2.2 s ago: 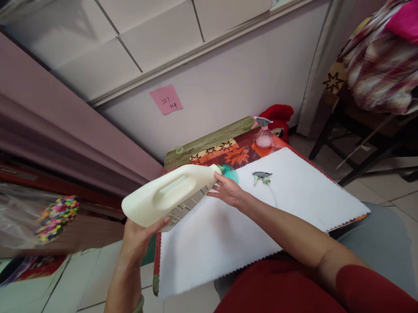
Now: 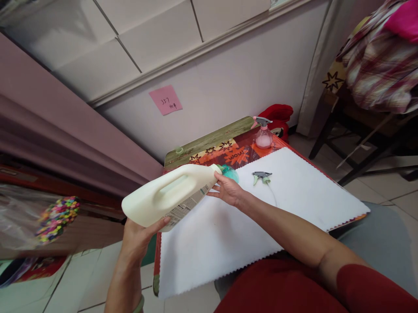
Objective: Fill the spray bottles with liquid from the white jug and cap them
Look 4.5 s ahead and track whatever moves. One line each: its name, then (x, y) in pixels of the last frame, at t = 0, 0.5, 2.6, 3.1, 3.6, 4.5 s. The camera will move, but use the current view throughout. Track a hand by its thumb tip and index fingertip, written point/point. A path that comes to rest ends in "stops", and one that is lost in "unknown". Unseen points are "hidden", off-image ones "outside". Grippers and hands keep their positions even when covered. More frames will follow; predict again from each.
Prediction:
white plastic jug: (171, 195) (172, 195) hidden hidden (165, 218) (165, 218)
grey and green spray head: (262, 177) (262, 177) (262, 177) (262, 177) (261, 178) (281, 168)
right hand: (214, 172)/(211, 173) (214, 172)/(211, 173) (194, 212)/(193, 193) (278, 175)/(281, 179) (260, 181)/(272, 182) (280, 170)/(278, 178)

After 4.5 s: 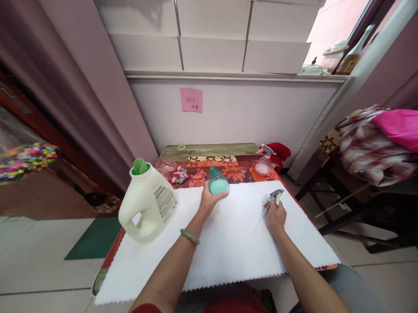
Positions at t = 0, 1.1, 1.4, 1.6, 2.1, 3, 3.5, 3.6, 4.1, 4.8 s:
teal spray bottle body: (218, 183) (218, 204) (221, 205) (222, 205) (230, 206) (226, 194) (226, 194) (227, 194) (228, 189) (228, 190)
grey and green spray head: (275, 196) (284, 192) (307, 180) (285, 177) (261, 186) (239, 170) (239, 172) (239, 172) (244, 168) (246, 172)
left hand: (226, 192)/(214, 181) (203, 204)/(223, 201) (206, 203)/(225, 200) (207, 203)/(225, 200) (217, 201)/(235, 203) (209, 187)/(233, 196) (213, 187)/(233, 198) (213, 187)/(233, 197) (221, 194)/(225, 187) (232, 200)/(221, 185)
right hand: (273, 197)/(268, 205) (276, 191)/(275, 191) (292, 173)/(280, 169) (272, 174)/(263, 164) (251, 184)/(245, 183) (232, 174)/(230, 176) (233, 177)/(228, 174) (233, 176)/(227, 175) (237, 170)/(234, 174) (239, 173)/(235, 175)

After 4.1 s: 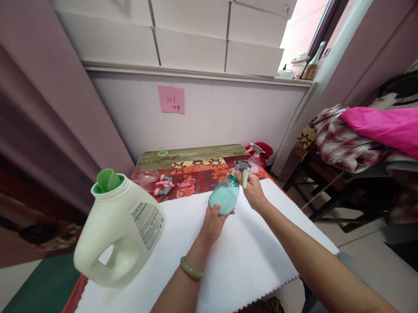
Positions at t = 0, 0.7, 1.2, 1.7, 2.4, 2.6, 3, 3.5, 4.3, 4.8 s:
teal spray bottle body: (224, 196) (224, 196) (232, 198) (230, 198) (227, 202) (227, 202) (227, 202) (227, 198) (229, 201) (227, 206)
grey and green spray head: (244, 169) (246, 174) (252, 175) (252, 176) (251, 168) (256, 162) (248, 172) (245, 172) (245, 175) (244, 178)
left hand: (218, 202)/(220, 193) (232, 207)/(215, 191) (222, 200)/(229, 197) (231, 209)/(221, 196) (208, 196)/(236, 207) (208, 196)/(236, 208) (209, 196)/(236, 207) (217, 198)/(227, 197) (215, 196)/(229, 195) (214, 196)/(237, 206)
right hand: (235, 172)/(231, 177) (237, 176)/(231, 178) (244, 177)/(237, 177) (239, 177)/(240, 177) (242, 172)/(237, 171) (245, 169)/(242, 173) (238, 178)/(232, 179) (236, 177)/(233, 182) (232, 175)/(232, 175) (233, 180)/(234, 187)

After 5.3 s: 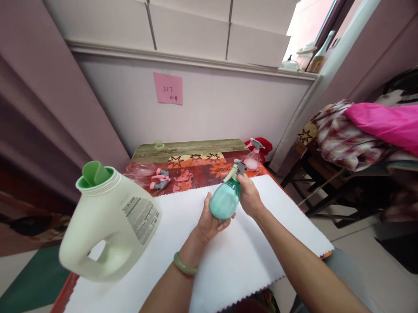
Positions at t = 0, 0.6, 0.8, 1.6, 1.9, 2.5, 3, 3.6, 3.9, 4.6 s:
teal spray bottle body: (225, 199) (219, 194) (222, 198) (224, 198) (230, 209) (225, 203) (228, 208) (236, 213) (236, 214) (234, 215)
grey and green spray head: (238, 168) (245, 174) (242, 172) (242, 174) (245, 181) (245, 178) (247, 178) (254, 187) (252, 189) (250, 191)
left hand: (210, 191)/(233, 203) (230, 206)/(207, 187) (221, 200)/(221, 189) (215, 196)/(224, 191) (217, 194)/(240, 215) (212, 193)/(227, 194) (218, 195)/(237, 204) (224, 198)/(236, 200) (225, 198)/(234, 203) (224, 198)/(234, 203)
right hand: (238, 175)/(229, 175) (232, 175)/(233, 176) (229, 177)/(235, 177) (233, 177)/(236, 187) (232, 184)/(228, 181) (230, 181)/(232, 182) (232, 183)/(228, 186) (238, 196)/(237, 181) (236, 197)/(235, 188) (236, 198)/(235, 187)

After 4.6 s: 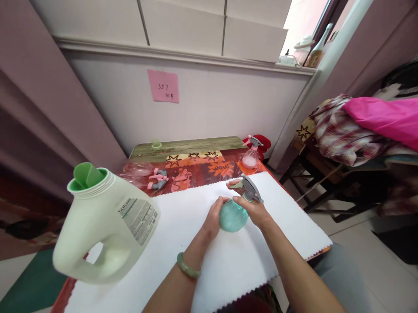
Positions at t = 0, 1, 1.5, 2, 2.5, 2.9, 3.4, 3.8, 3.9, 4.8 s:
teal spray bottle body: (233, 214) (235, 216) (236, 217) (237, 216) (246, 228) (243, 224) (244, 223) (247, 224) (248, 223) (258, 216)
grey and green spray head: (249, 189) (251, 190) (251, 191) (253, 191) (252, 190) (248, 188) (245, 189) (248, 188) (249, 188) (257, 182)
left hand: (222, 196)/(233, 201) (220, 195)/(234, 202) (219, 195)/(233, 202) (219, 194)/(232, 201) (219, 194)/(232, 201) (213, 191)/(219, 184) (227, 188)/(233, 178) (229, 188)/(233, 173) (231, 190)/(236, 175) (213, 209)/(204, 200)
right hand: (234, 196)/(233, 185) (236, 198)/(234, 189) (236, 199)/(234, 188) (238, 199)/(236, 187) (243, 208)/(235, 194) (237, 204)/(232, 191) (233, 205)/(228, 190) (236, 204)/(231, 190) (237, 204)/(232, 191) (247, 194)/(244, 186)

